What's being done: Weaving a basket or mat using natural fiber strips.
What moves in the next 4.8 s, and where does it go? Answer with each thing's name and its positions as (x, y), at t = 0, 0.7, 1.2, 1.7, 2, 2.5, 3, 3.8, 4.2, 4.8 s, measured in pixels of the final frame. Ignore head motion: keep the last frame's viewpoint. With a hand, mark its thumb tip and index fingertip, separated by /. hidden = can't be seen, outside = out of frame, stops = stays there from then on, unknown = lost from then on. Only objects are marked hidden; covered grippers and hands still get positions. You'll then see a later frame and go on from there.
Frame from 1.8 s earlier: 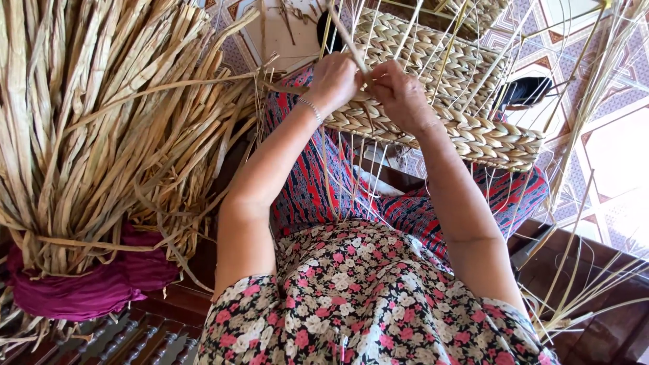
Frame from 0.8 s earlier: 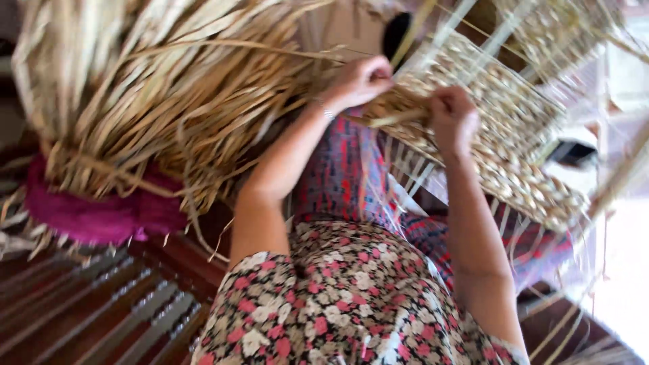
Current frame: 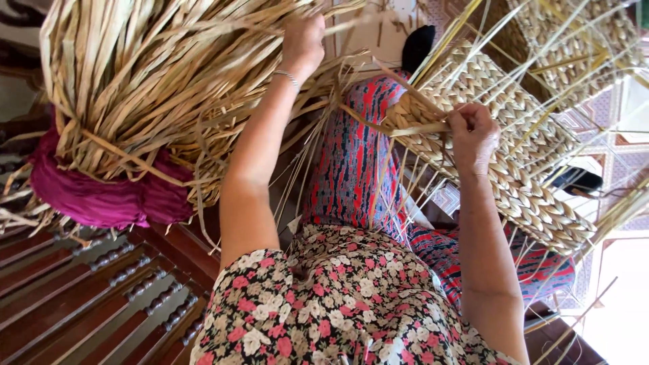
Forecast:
woven basket with upright stakes: (492, 142) (493, 145) (493, 145) (493, 145) (503, 142) (504, 142) (503, 140) (504, 141) (518, 147) (507, 146)
dried flat fiber strip: (279, 30) (414, 45) (415, 23) (422, 90) (377, 81) (367, 91) (346, 100) (467, 38) (456, 48) (473, 57)
left hand: (318, 31)/(318, 29) (396, 52)/(398, 45) unknown
right hand: (455, 113)/(458, 111) (540, 88)/(534, 96) (483, 101)/(479, 106) (461, 103)/(465, 101) (451, 111)/(453, 110) (451, 116)/(455, 116) (442, 103)/(438, 100) (445, 110)/(445, 107) (445, 108)/(448, 101) (436, 108)/(435, 109)

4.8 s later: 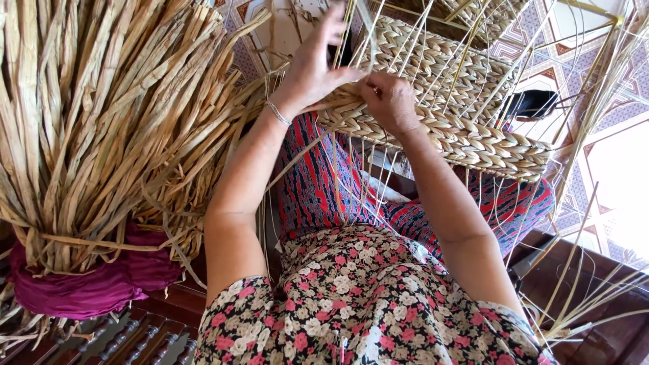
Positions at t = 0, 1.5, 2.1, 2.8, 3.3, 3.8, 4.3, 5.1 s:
woven basket with upright stakes: (439, 98) (440, 98) (444, 99) (438, 103) (432, 102) (439, 98) (431, 98) (421, 112)
dried flat fiber strip: (367, 30) (354, 36) (292, 52) (308, 113) (323, 69) (349, 37) (314, 39) (309, 91)
left hand: (362, 71)/(342, 15) (346, 70)/(346, 74) (328, 65)/(337, 79) (329, 84)/(320, 75) (315, 54)/(319, 46) (338, 62)/(338, 67) (306, 37)/(306, 49) (259, 159)/(258, 157)
right hand: (363, 87)/(363, 88) (366, 87)/(366, 82) (359, 83)/(358, 80) (353, 76)/(365, 61) (343, 85)/(340, 78) (344, 73)/(345, 76) (346, 77)/(344, 66) (348, 80)/(344, 68)

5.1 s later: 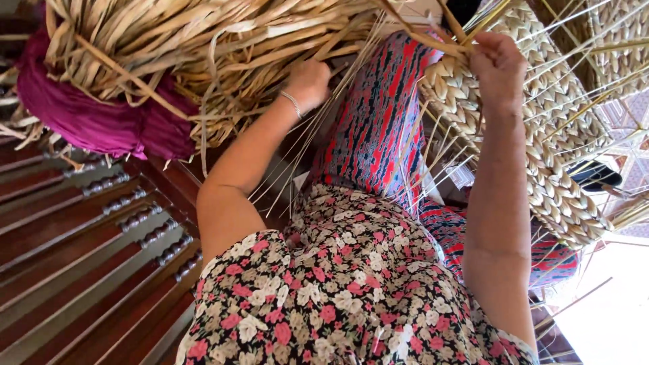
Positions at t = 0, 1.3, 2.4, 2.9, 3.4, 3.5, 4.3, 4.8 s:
woven basket with upright stakes: (527, 127) (528, 123) (521, 123) (525, 139) (525, 139) (525, 139) (535, 139) (540, 138)
dried flat fiber strip: (431, 41) (424, 36) (414, 33) (432, 39) hidden hidden hidden hidden
thin pale reed stake: (340, 83) (301, 65) (300, 48) (388, 35) (412, 45) (404, 43) (393, 41) (443, 75)
left hand: (323, 85)/(323, 83) (260, 105)/(261, 104) (288, 76)/(291, 64) (335, 91)/(342, 83) (366, 87)/(375, 91) (369, 77)/(376, 80) (383, 78)/(385, 72) (442, 68)/(447, 71)
right hand: (473, 52)/(476, 36) (468, 49)/(471, 37) (465, 48)/(469, 38) (358, 71)/(355, 63) (419, 41)/(416, 36) (427, 41)/(425, 27) (432, 59)/(433, 52) (472, 49)/(473, 35)

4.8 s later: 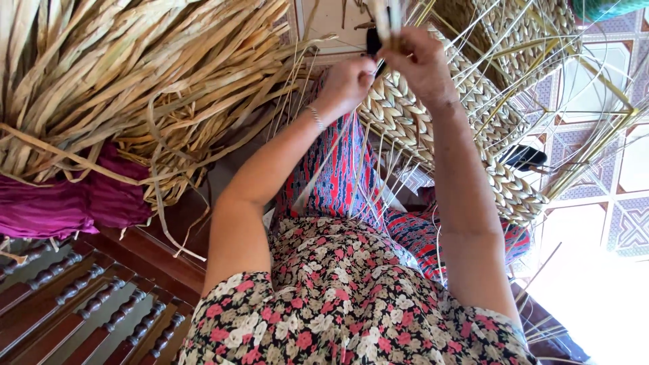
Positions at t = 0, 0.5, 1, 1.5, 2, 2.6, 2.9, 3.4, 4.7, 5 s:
woven basket with upright stakes: (456, 124) (460, 116) (459, 109) (458, 110) (464, 112) (468, 114) (470, 112) (469, 115) (470, 113) (478, 110)
left hand: (368, 75)/(372, 77) (373, 72)/(375, 77) (384, 63)/(375, 60) (368, 54)/(367, 45) (376, 50)/(375, 42) (386, 53)/(391, 54) (402, 60)/(406, 65) (390, 50)/(391, 50) (401, 47)/(390, 56) (405, 46)/(404, 40)
right hand: (385, 54)/(384, 42) (376, 50)/(382, 42) (376, 30)/(385, 32) (395, 35)/(393, 43) (401, 34)/(403, 47) (413, 60)/(404, 47) (399, 67)/(396, 56) (420, 50)/(421, 58) (421, 73)/(424, 74) (408, 75)/(412, 76)

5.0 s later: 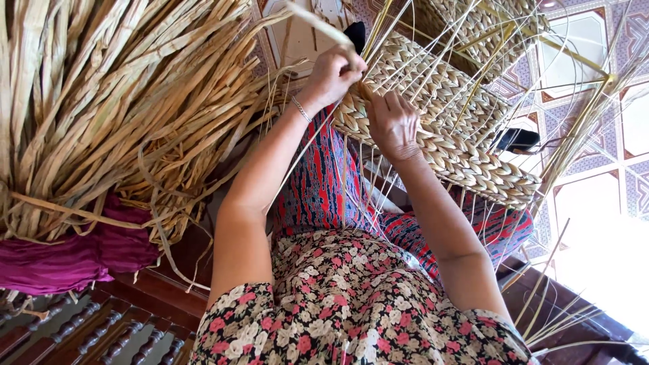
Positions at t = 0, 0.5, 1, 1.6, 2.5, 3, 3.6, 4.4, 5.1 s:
woven basket with upright stakes: (436, 118) (438, 118) (438, 118) (441, 113) (428, 130) (429, 128) (439, 117) (444, 112) (452, 111)
thin pale reed stake: (327, 120) (328, 120) (320, 126) (319, 119) (315, 124) (315, 124) (328, 105) (323, 126) (332, 109)
dried flat fiber strip: hidden hidden hidden hidden (173, 90) (292, 92) (473, 111) (478, 111) (476, 146)
left hand: (362, 71)/(360, 66) (368, 70)/(365, 61) (377, 78)/(375, 73) (370, 63)/(366, 55) (200, 34)/(200, 26) (357, 72)/(357, 72) (373, 72)/(369, 69) (356, 85)/(358, 85) (370, 67)/(377, 49)
right hand: (368, 97)/(372, 97) (379, 93)/(381, 83) (400, 74)/(409, 86) (397, 98)/(406, 110) (409, 101)/(408, 104) (405, 63)/(391, 58) (576, 90)/(567, 82) (376, 82)/(387, 84) (377, 95)/(392, 93)

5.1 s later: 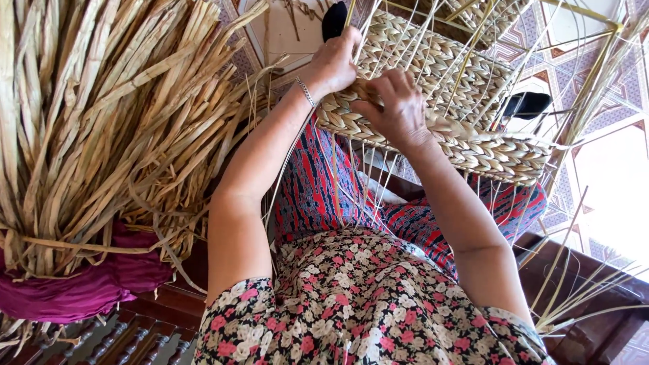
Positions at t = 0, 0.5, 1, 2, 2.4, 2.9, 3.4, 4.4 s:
thin pale reed stake: (309, 117) (303, 132) (311, 128) (311, 128) hidden hidden hidden hidden
dried flat fiber strip: (467, 130) (477, 127) (476, 131) (414, 113) (470, 159) (488, 142) (459, 97) (487, 142)
left hand: (351, 63)/(355, 45) (360, 70)/(365, 77) (366, 97)/(360, 87) (369, 88)/(363, 85) (370, 61)/(367, 40) (382, 75)/(382, 84) (386, 111)/(371, 97) (386, 74)/(382, 60)
right hand: (357, 93)/(372, 89) (380, 95)/(384, 94) (390, 60)/(392, 65) (385, 80)/(401, 86) (394, 97)/(405, 103) (397, 111)/(405, 106) (407, 91)/(414, 100) (401, 98)/(411, 111)

